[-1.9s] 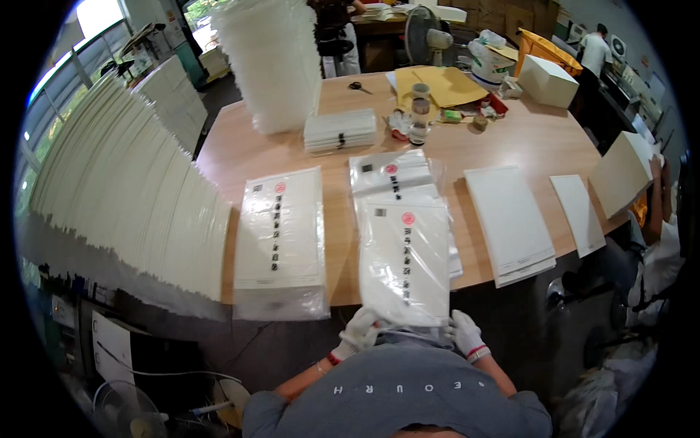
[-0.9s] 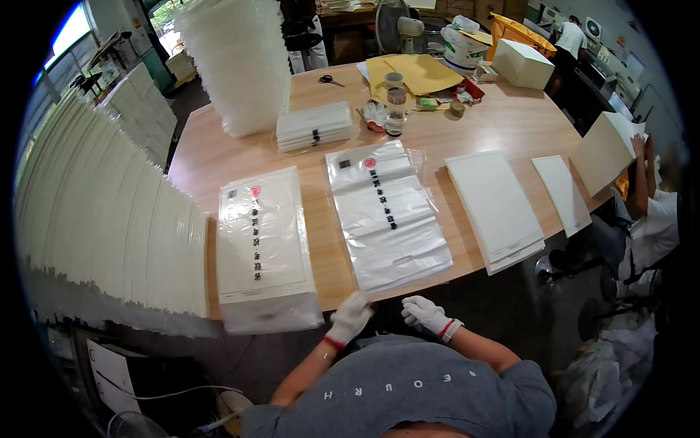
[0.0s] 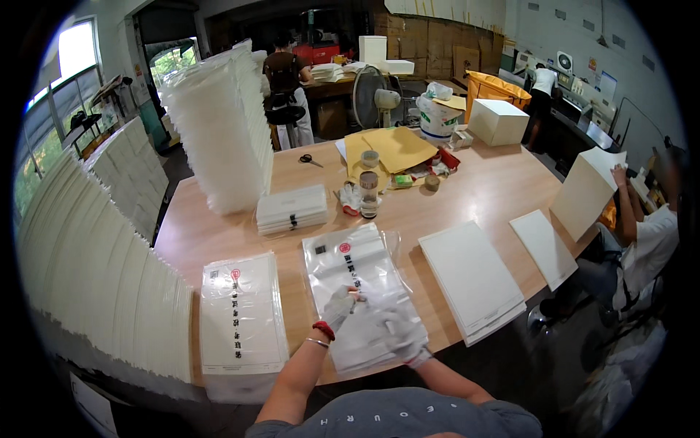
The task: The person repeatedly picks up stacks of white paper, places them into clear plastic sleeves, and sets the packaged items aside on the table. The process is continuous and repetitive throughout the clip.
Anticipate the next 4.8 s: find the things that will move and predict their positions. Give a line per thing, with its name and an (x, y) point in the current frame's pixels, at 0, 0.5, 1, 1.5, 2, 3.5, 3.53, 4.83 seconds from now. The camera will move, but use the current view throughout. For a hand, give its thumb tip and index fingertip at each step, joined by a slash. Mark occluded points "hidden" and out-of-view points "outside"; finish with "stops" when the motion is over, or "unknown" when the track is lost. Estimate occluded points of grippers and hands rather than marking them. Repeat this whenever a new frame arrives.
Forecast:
clear printed plastic sleeve: (360, 293) (367, 296) (366, 301) (366, 301) (358, 298) (362, 330) (363, 332) (242, 320)
stack of white paper sheets: (470, 278) (470, 278) (475, 278) (450, 331) (404, 333) (361, 326) (362, 327) (242, 315)
clear printed plastic sleeve: hidden hidden hidden hidden hidden (347, 258) (347, 258) (364, 296)
left hand: (355, 293)/(356, 290) (365, 310)/(358, 288) (429, 359)/(435, 352) (421, 374)/(413, 348) (362, 304)/(350, 288) (330, 403)/(332, 399) (330, 407)/(333, 403) (382, 342)/(377, 339)
right hand: (381, 320)/(379, 312) (432, 340)/(434, 330) (476, 316)/(478, 316) (468, 347)/(455, 345) (435, 365)/(437, 355) (421, 393)/(421, 379) (423, 398)/(422, 383) (411, 363)/(407, 362)

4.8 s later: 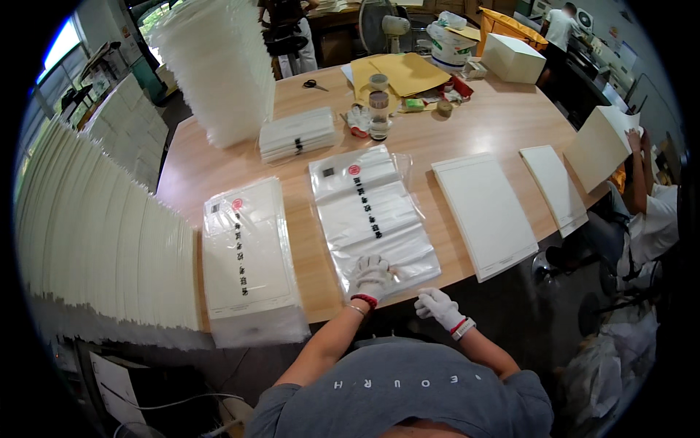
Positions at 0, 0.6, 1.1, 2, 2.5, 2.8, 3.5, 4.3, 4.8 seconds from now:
clear printed plastic sleeve: (372, 221) (370, 222) (370, 221) (373, 228) (370, 223) (372, 217) (367, 220) (369, 269) (245, 254)
stack of white paper sheets: (483, 212) (483, 212) (483, 212) (455, 272) (435, 249) (396, 253) (374, 263) (368, 265) (244, 249)
left hand: (391, 272)/(386, 268) (353, 218)/(355, 213) (383, 229)/(374, 204) (431, 307)/(427, 285) (383, 232)/(364, 206) (419, 256)/(420, 235) (337, 271)/(330, 262) (344, 337)/(346, 337) (209, 324)/(210, 321)
right hand: (421, 296)/(417, 295) (405, 250)/(411, 241) (416, 272)/(411, 266) (492, 290)/(481, 289) (457, 299)/(455, 288) (423, 257)/(434, 235) (417, 265)/(416, 239) (429, 312)/(421, 307) (294, 318)/(295, 323)

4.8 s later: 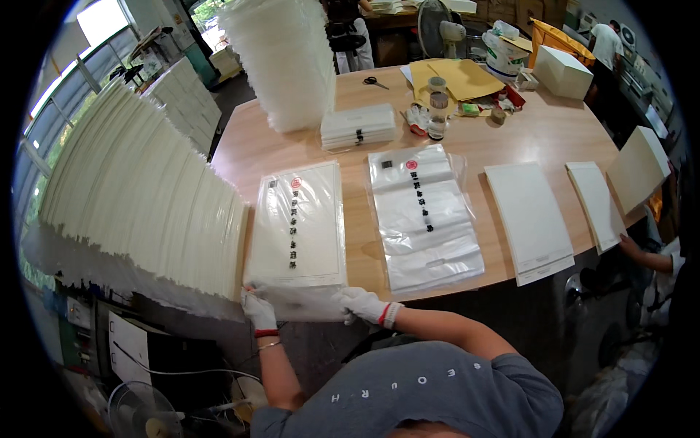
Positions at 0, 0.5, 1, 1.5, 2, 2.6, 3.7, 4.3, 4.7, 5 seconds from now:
clear printed plastic sleeve: (423, 217) (423, 217) (423, 216) (425, 215) (437, 211) (430, 216) (423, 207) (425, 249) (420, 248) (423, 261)
stack of white paper sheets: (528, 219) (528, 219) (528, 219) (528, 219) (530, 215) (512, 266) (435, 252) (425, 260) (420, 244) (423, 257)
left hand: (250, 295)/(252, 292) (410, 266)/(404, 253) (427, 239)/(427, 240) (433, 198)/(433, 195) (434, 227)/(436, 203) (485, 284)/(487, 280) (449, 260)/(457, 244) (387, 311)/(383, 308) (379, 322)/(378, 321) (391, 316)/(390, 319)
right hand: (340, 297)/(339, 303) (447, 291)/(443, 290) (440, 246)/(435, 249) (428, 224)/(429, 215) (512, 272)/(520, 249) (511, 300)/(512, 292) (470, 234)/(480, 228) (468, 314)/(468, 292) (469, 320)/(470, 309) (456, 308)/(453, 299)

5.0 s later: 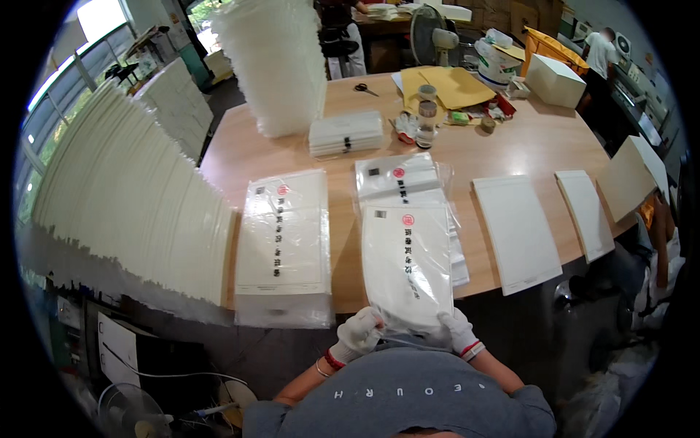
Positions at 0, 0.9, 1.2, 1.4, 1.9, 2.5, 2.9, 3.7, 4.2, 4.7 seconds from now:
clear printed plastic sleeve: (408, 269) (285, 239) stops
stack of white paper sheets: (408, 266) (285, 234) stops
clear printed plastic sleeve: (401, 186) (401, 186) (412, 221) (413, 220) (421, 218) (425, 222) (425, 222) (415, 217) (419, 214) (415, 233)
stack of white paper sheets: (516, 231) (516, 231) (516, 231) (516, 231) (516, 231) (519, 230) (491, 278) (451, 275) (435, 267) (417, 274)
left hand: (373, 325)/(373, 327) (391, 308)/(390, 302) (420, 262)/(414, 261) (417, 253)/(410, 257) (427, 205)/(427, 197) (433, 267)/(438, 254) (461, 300)/(464, 297) (445, 252)/(444, 232) (410, 242)/(406, 228) (379, 282)/(366, 266)
right hand: (441, 317)/(438, 308) (423, 308)/(419, 306) (440, 303)/(435, 302) (424, 260)/(418, 265) (412, 243)/(413, 239) (502, 293)/(515, 269) (498, 303)/(500, 300) (461, 299)/(460, 285) (467, 234)/(472, 225) (455, 274)/(470, 254)

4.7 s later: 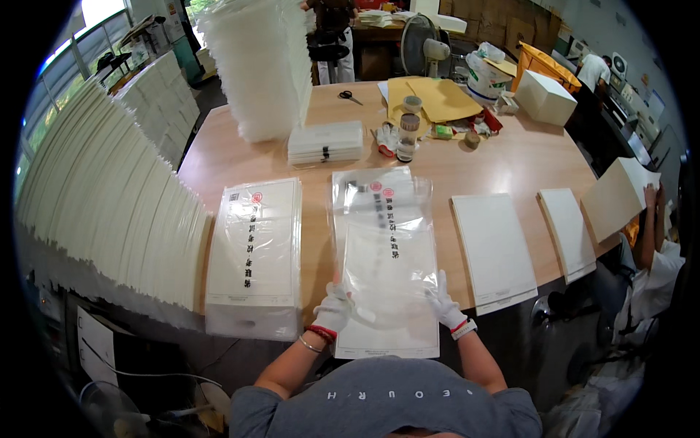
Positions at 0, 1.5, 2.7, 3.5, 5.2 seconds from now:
clear printed plastic sleeve: (387, 250) (256, 248) stops
stack of white paper sheets: (387, 291) (257, 242) stops
clear printed plastic sleeve: (373, 186) (373, 186) (387, 238) (399, 243) (389, 222)
stack of white paper sheets: (493, 250) (493, 250) (493, 250) (496, 249) (402, 283)
left hand: (349, 297)/(337, 280) (228, 333)/(227, 327) (388, 222)/(390, 217) (428, 309)/(435, 304) (368, 259)/(369, 245)
right hand: (427, 292)/(444, 272) (314, 325)/(312, 323) (381, 252)/(381, 241) (489, 290)/(490, 288) (434, 260)/(442, 241)

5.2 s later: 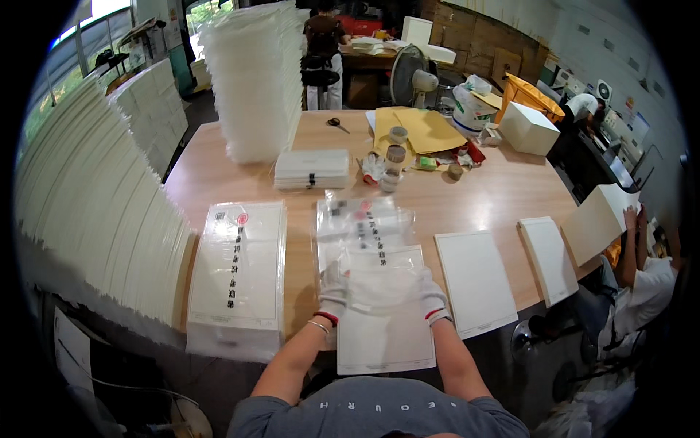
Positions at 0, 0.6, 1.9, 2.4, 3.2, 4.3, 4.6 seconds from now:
clear printed plastic sleeve: (372, 250) (367, 317) (244, 269) stops
stack of white paper sheets: (384, 309) (367, 318) (246, 263) stops
clear printed plastic sleeve: hidden (363, 229) (363, 229) (368, 264) stops
stack of white paper sheets: (476, 281) (476, 281) (476, 281) (476, 281) (476, 281) (440, 317) (438, 319)
left hand: (351, 285)/(352, 271) (324, 372)/(324, 370) (286, 366)/(286, 362) (372, 304)/(367, 306) (384, 263)/(380, 243) (415, 365)/(417, 345) (384, 306)/(383, 297)
right hand: (415, 287)/(424, 268) (403, 375)/(403, 359) (347, 351)/(344, 350) (391, 328)/(386, 327) (373, 316)/(372, 304) (429, 338)/(424, 334) (433, 338)/(439, 330)

